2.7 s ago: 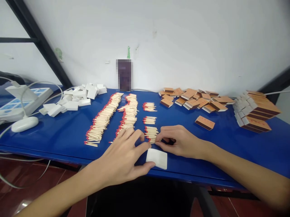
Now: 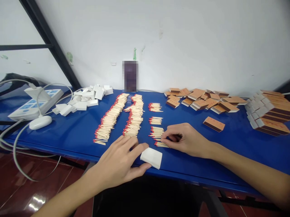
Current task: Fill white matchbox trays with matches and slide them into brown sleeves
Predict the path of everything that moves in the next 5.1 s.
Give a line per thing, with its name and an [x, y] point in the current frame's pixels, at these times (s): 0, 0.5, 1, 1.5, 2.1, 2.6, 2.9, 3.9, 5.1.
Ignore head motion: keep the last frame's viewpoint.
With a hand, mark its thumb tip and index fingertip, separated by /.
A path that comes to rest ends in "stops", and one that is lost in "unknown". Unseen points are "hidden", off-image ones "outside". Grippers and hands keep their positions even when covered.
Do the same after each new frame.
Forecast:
right hand: [162, 139]/[164, 143] [161, 136]/[162, 140] [161, 138]/[163, 142] [158, 135]/[160, 139] [161, 137]/[163, 141] [160, 134]/[161, 137] [160, 135]/[161, 139] [161, 134]/[162, 137] [159, 133]/[161, 137]

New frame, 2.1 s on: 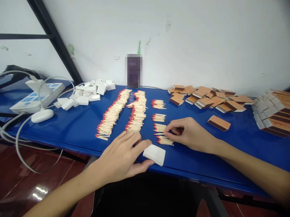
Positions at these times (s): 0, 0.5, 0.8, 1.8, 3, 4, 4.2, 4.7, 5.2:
right hand: [164, 134]/[166, 138] [164, 131]/[164, 134] [163, 132]/[164, 136] [164, 131]/[165, 134] [163, 130]/[164, 134] [161, 125]/[163, 129] [161, 124]/[163, 129] [159, 120]/[160, 123] [159, 122]/[160, 126]

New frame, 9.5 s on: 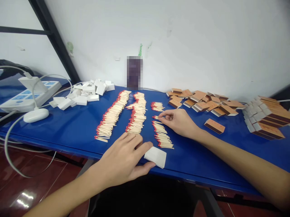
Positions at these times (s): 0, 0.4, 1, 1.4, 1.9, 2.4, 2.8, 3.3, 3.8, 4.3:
right hand: [159, 118]/[159, 121] [159, 119]/[160, 122] [159, 121]/[160, 124] [159, 121]/[160, 124] [160, 122]/[160, 125] [159, 118]/[160, 121] [162, 120]/[161, 122] [164, 121]/[162, 121] [163, 122]/[162, 123] [166, 149]/[155, 121]

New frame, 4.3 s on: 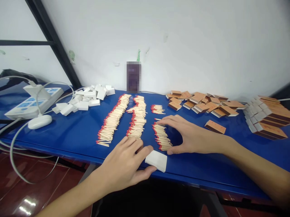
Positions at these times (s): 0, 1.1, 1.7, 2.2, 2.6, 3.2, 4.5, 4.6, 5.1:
white matchbox tray: [156, 160] [155, 158] [155, 155] [155, 155] [154, 153] stops
left hand: [153, 166]/[153, 152] [152, 163]/[149, 151] [152, 160]/[150, 145] [150, 160]/[150, 147] [150, 157]/[148, 145] stops
right hand: [167, 153]/[156, 124] [161, 143]/[155, 128] [160, 138]/[153, 129] [159, 137]/[152, 134] [159, 135]/[154, 134] [159, 133]/[156, 134] [162, 134]/[157, 136] [162, 135]/[158, 136] [163, 140]/[158, 141]

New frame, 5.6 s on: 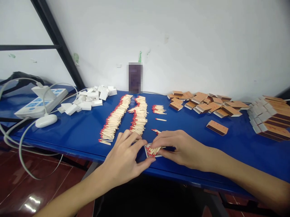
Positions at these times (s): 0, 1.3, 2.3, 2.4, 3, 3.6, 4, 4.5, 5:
white matchbox tray: [153, 151] [154, 151] [155, 151] [155, 151] [154, 150] [151, 145] [152, 146] [154, 149] [153, 151]
bunch of red-tipped matches: [154, 150] [155, 150] [155, 150] [155, 150] [155, 149] [152, 144] [153, 146] [155, 148] [153, 149]
single red-tipped match: hidden hidden [168, 165] [168, 165] [163, 168] [161, 163] [167, 152] [162, 136] [155, 146]
left hand: [153, 157]/[149, 146] [152, 156]/[151, 144] [151, 156]/[154, 147] [151, 156]/[154, 145] [151, 155]/[154, 146] [150, 151]/[151, 137] [149, 153]/[153, 141] [150, 155]/[157, 146] [151, 156]/[151, 146]
right hand: [156, 150]/[151, 154] [161, 154]/[154, 152] [163, 148]/[161, 148] [162, 148]/[160, 148] [165, 165]/[171, 164] [166, 165]/[167, 168] [172, 152]/[175, 157] [169, 140]/[161, 141] [158, 151]/[157, 152]

